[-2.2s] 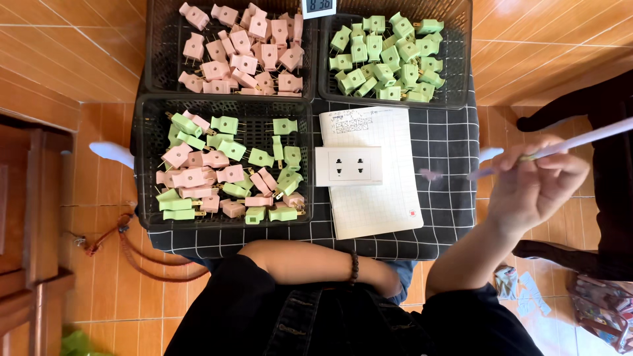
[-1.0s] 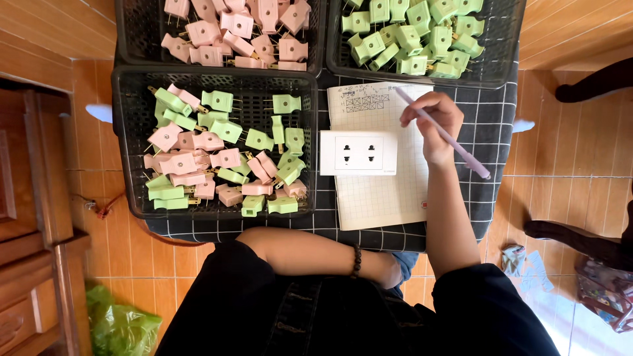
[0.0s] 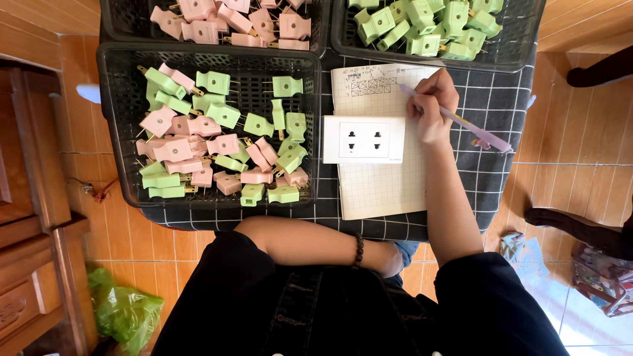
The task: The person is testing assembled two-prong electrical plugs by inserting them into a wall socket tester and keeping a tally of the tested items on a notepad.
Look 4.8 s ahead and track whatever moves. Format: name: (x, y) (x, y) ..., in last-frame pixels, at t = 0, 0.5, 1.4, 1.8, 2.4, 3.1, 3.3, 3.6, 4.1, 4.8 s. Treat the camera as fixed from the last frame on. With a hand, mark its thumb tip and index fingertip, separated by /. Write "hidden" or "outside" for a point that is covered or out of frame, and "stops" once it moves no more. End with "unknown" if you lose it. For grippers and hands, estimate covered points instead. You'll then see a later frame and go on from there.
purple pen with charm: (455, 118) (448, 115) (444, 116) (460, 160) stops
left hand: (396, 258)/(391, 259) (389, 269)/(392, 266) (389, 268)/(392, 263) (390, 261)/(393, 259) (374, 300)/(384, 285) (86, 92)/(92, 72) (106, 89)/(109, 78) (112, 88)/(114, 90) (116, 89)/(113, 114) (48, 115)/(18, 90)
right hand: (415, 100)/(418, 97) (413, 94)/(417, 97) (411, 98)/(413, 103) (442, 121)/(446, 114) (478, 139)/(471, 116) (480, 140)/(471, 129) (481, 138)/(472, 130) (490, 139)/(477, 132) (276, 170)/(267, 168) (230, 153)/(219, 138)

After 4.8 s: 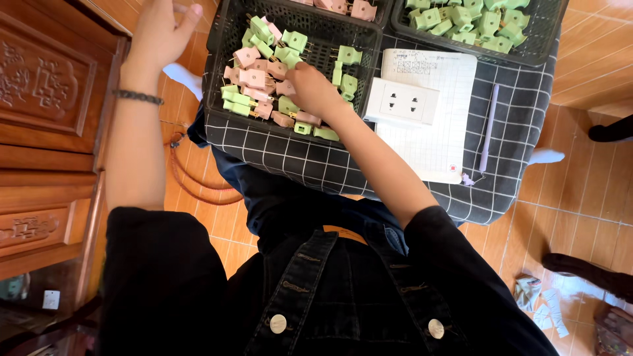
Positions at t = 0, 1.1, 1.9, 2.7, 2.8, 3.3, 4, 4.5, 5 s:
pink two-prong plug: (287, 88) (452, 94) (457, 74) (442, 63) (445, 62) (459, 61) (459, 60) (454, 64) (464, 60)
left hand: (205, 13)/outside (446, 116)/(472, 65) (446, 82)/(467, 37) (438, 75)/(449, 30) (440, 71)/(453, 28) (445, 88)/(473, 29) (445, 77)/(474, 24) (446, 80)/(469, 32) (444, 73)/(481, 27)
right hand: (296, 97)/(290, 85) (450, 106)/(474, 77) (446, 87)/(478, 63) (449, 83)/(470, 51) (445, 80)/(468, 51) (443, 78)/(476, 43) (434, 78)/(483, 48) (443, 90)/(483, 50) (431, 69)/(491, 56)

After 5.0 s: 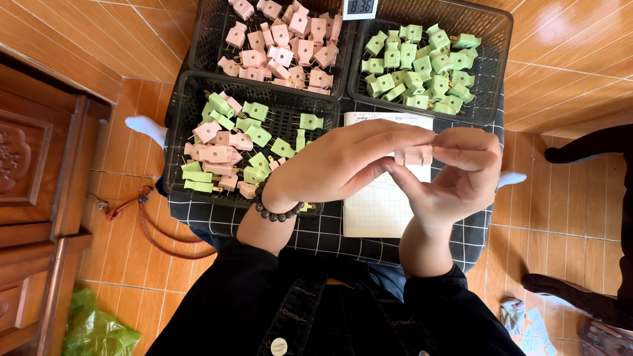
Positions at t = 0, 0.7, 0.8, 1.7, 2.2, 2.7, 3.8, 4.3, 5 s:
pink two-prong plug: (412, 155) (413, 151) (412, 153) (415, 161) (432, 155) (411, 151) (412, 160) (416, 157) (407, 152)
left hand: (395, 169)/(422, 137) (389, 159)/(412, 132) (389, 157)/(412, 134) (402, 184)/(419, 143) (400, 168)/(417, 135) (400, 164)/(420, 127) (380, 168)/(385, 139) (386, 165)/(385, 144) (380, 149)/(388, 119)
right hand: (382, 166)/(437, 157) (403, 158)/(429, 141) (402, 157)/(428, 143) (386, 174)/(433, 160) (408, 173)/(460, 138) (389, 163)/(430, 135) (406, 191)/(434, 149) (415, 187)/(434, 149) (398, 172)/(434, 146)

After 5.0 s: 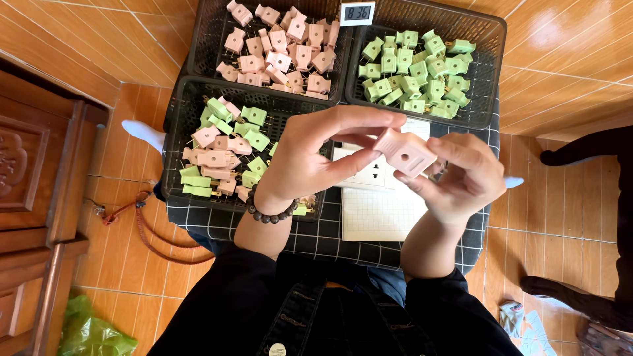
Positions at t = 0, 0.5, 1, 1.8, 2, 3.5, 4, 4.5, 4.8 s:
pink two-prong plug: (405, 153) (409, 162) (410, 158) (410, 151) (413, 153) (393, 148) (388, 157) (392, 151) (400, 162)
left hand: (379, 150)/(387, 120) (383, 177)/(387, 141) (384, 170)/(391, 135) (385, 162)/(390, 132) (389, 173)/(392, 136) (392, 170)/(392, 126) (388, 175)/(389, 142) (388, 161)/(396, 146) (402, 173)/(409, 160)
right hand: (396, 173)/(431, 147) (411, 191)/(425, 146) (412, 183)/(426, 143) (413, 177)/(430, 136) (418, 181)/(429, 137) (420, 165)/(419, 136) (418, 169)/(406, 165) (409, 161)/(408, 145) (413, 161)/(396, 151)

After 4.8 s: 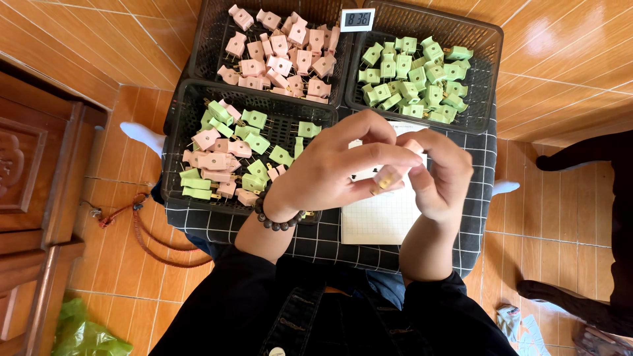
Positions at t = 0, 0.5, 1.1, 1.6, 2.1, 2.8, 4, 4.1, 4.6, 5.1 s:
pink two-prong plug: (400, 163) (397, 166) (409, 154) (403, 151) (409, 151) (413, 142) (404, 150) (405, 151) (402, 162) (399, 162)
left hand: (402, 175)/(409, 161) (402, 190)/(403, 152) (393, 159)/(406, 146) (386, 155)/(403, 134) (390, 161)/(394, 143) (389, 164)/(397, 119) (384, 163)/(393, 137) (386, 169)/(392, 138) (389, 179)/(388, 150) (389, 162)/(404, 141)
right hand: (412, 163)/(395, 153) (421, 169)/(407, 164) (430, 167)/(416, 150) (420, 171)/(421, 154) (431, 154)/(412, 134) (425, 162)/(433, 137) (409, 159)/(426, 134) (410, 161)/(425, 133) (411, 179)/(414, 150) (388, 186)/(402, 167)

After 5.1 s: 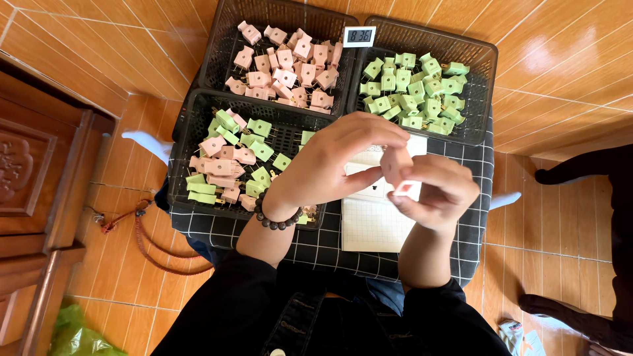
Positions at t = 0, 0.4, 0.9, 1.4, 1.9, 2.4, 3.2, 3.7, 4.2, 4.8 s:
left hand: (388, 167)/(403, 147) (391, 179)/(408, 155) (381, 164)/(396, 140) (386, 176)/(392, 152) (391, 181)/(392, 146) (385, 159)/(392, 150) (397, 169)/(409, 155) (400, 169)/(412, 145) (401, 162)/(411, 143) (402, 185)/(404, 150)
right hand: (387, 191)/(401, 173) (388, 184)/(408, 161) (395, 177)/(418, 160) (404, 162)/(405, 130) (418, 171)/(417, 145) (407, 170)/(419, 161) (411, 153)/(391, 132) (422, 184)/(390, 145) (409, 185)/(400, 124) (441, 192)/(389, 183)

